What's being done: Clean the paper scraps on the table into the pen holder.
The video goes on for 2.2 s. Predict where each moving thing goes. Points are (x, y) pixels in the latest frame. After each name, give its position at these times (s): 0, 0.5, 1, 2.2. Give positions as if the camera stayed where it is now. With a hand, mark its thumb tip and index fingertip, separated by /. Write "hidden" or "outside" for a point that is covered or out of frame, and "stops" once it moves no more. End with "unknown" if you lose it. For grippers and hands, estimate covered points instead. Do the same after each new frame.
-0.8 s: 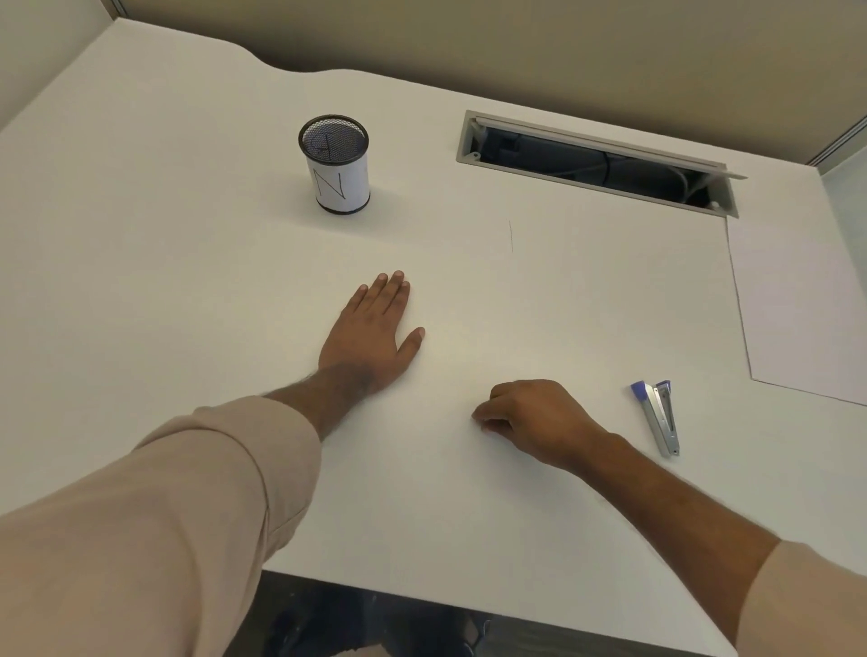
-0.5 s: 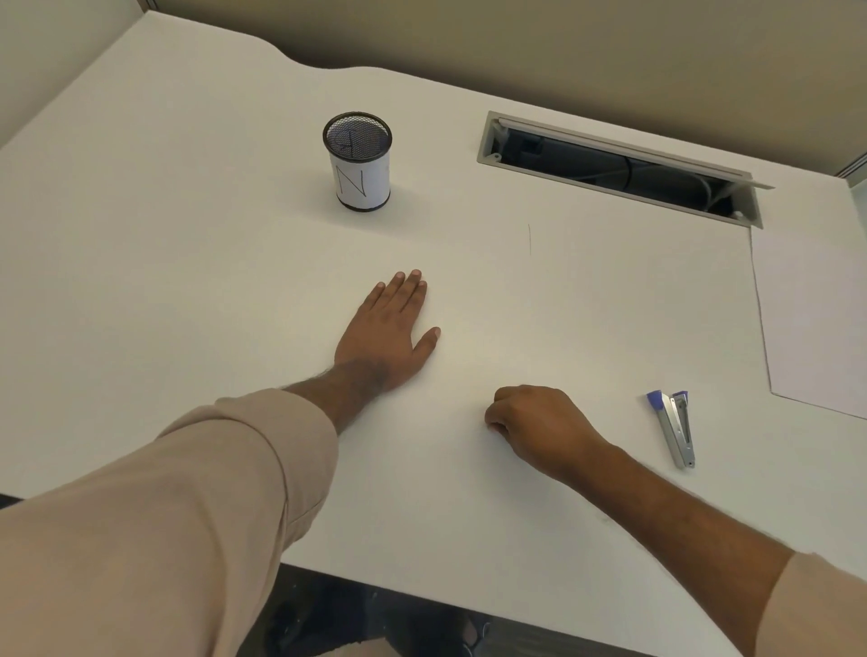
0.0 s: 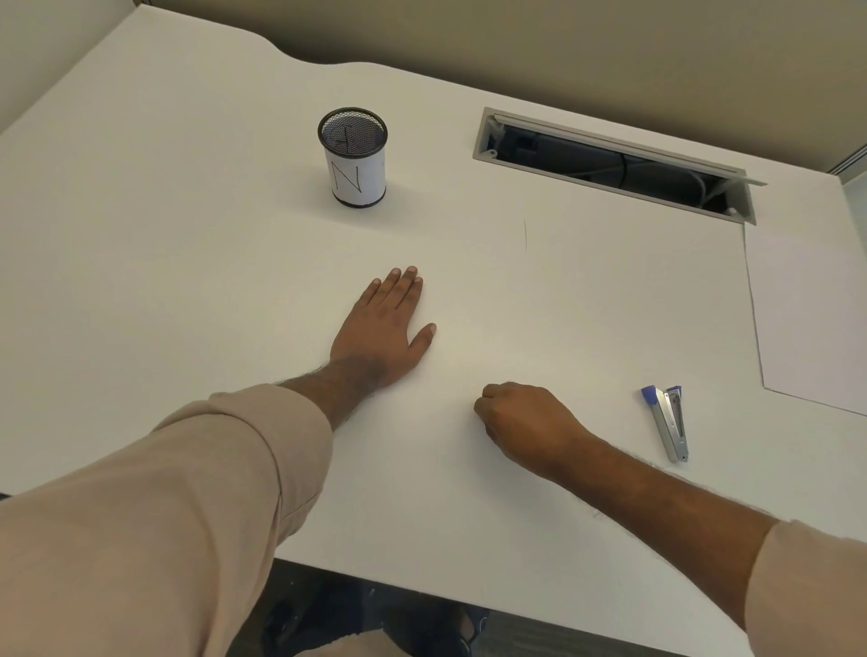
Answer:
small white paper scrap: hidden (524, 362) (498, 318) hidden
right hand: (503, 409)/(501, 423) (528, 372)/(529, 389) (501, 313)/(505, 326) (368, 119)/(354, 122)

